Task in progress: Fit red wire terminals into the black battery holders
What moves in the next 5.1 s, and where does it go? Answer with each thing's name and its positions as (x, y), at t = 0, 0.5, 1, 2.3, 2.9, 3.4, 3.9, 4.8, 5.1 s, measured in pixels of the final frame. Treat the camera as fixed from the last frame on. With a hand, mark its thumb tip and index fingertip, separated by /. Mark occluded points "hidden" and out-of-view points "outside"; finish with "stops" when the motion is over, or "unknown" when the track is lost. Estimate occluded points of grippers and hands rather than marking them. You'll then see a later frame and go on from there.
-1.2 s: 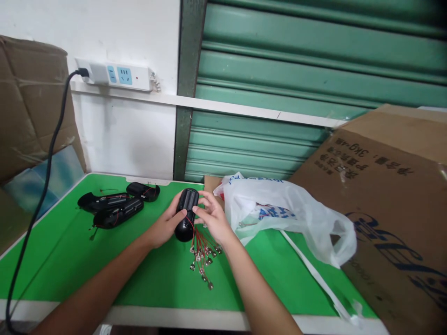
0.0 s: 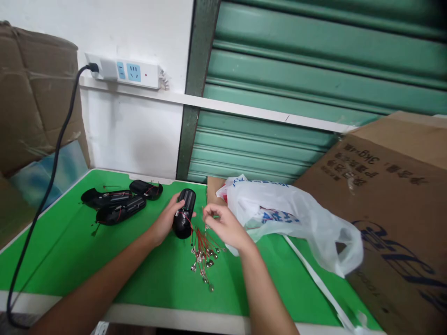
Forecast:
left hand: (187, 199)/(188, 192) (189, 203)/(195, 200) (188, 205)/(200, 208) (188, 204)/(194, 207) (190, 206)/(193, 207) (188, 204)/(194, 203) (186, 205)/(194, 208) (187, 205)/(194, 211) (186, 205)/(191, 213)
right hand: (205, 218)/(206, 223) (198, 204)/(200, 210) (198, 205)/(198, 209) (195, 208)/(193, 212) (191, 216)/(190, 218) (197, 209)/(192, 204) (193, 213)/(190, 217) (193, 216)/(188, 219) (192, 219)/(187, 220)

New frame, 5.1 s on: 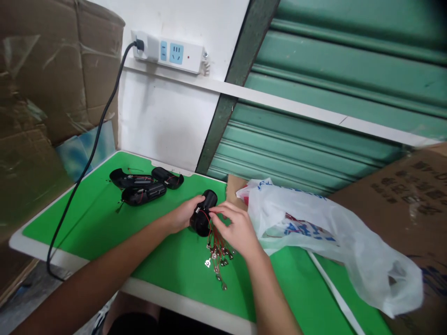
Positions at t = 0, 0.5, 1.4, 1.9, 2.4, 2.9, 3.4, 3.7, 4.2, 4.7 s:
left hand: (207, 197)/(211, 206) (204, 196)/(215, 205) (207, 196)/(214, 206) (208, 196)/(210, 197) (207, 196)/(209, 199) (206, 195)/(208, 204) (209, 198)/(213, 200) (209, 198)/(212, 201) (208, 197)/(213, 201) (206, 200)/(209, 200)

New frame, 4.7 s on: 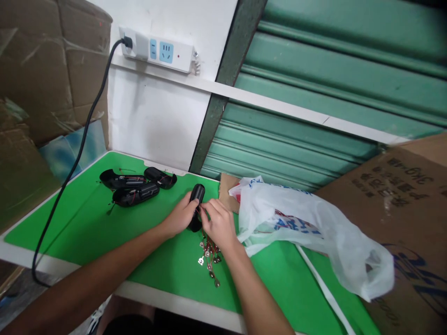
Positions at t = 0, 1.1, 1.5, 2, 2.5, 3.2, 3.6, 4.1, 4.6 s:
left hand: (198, 199)/(202, 199) (206, 200)/(199, 174) (205, 201)/(202, 176) (206, 201)/(203, 177) (205, 201)/(203, 177) (206, 202)/(201, 176) (204, 202)/(202, 177) stops
right hand: (203, 206)/(199, 211) (207, 202)/(207, 183) stops

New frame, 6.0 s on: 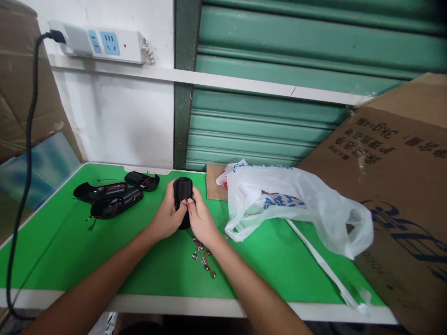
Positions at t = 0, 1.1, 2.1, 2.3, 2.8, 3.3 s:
left hand: (187, 200)/(184, 180) (177, 201)/(187, 182) (179, 196)/(183, 184) (180, 193)/(182, 184) (178, 190)/(185, 182) (175, 194)/(186, 181)

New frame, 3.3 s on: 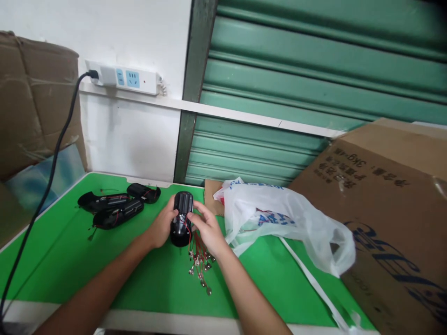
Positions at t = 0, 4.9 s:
left hand: (178, 207)/(187, 195) (185, 229)/(189, 224)
right hand: (187, 215)/(186, 204) (158, 190)/(167, 191)

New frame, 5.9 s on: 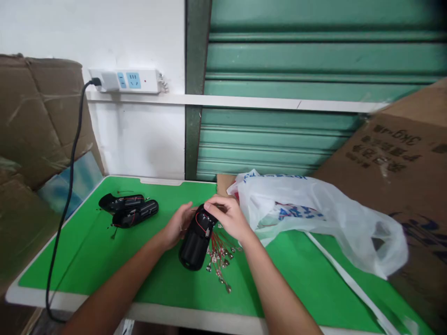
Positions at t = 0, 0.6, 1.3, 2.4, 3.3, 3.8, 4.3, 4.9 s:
black battery holder with red wire: (198, 237) (203, 205) (189, 207) (191, 210) stops
left hand: (192, 201)/(212, 221) (177, 197)/(188, 188) (182, 190)/(199, 194) (189, 194)/(196, 204) (190, 200)/(195, 209) stops
right hand: (203, 204)/(202, 211) (210, 197)/(208, 197) (200, 205)/(206, 204) (198, 208)/(189, 208) (199, 212)/(193, 198) (197, 212)/(189, 202) (197, 211)/(187, 206) (195, 211)/(192, 216)

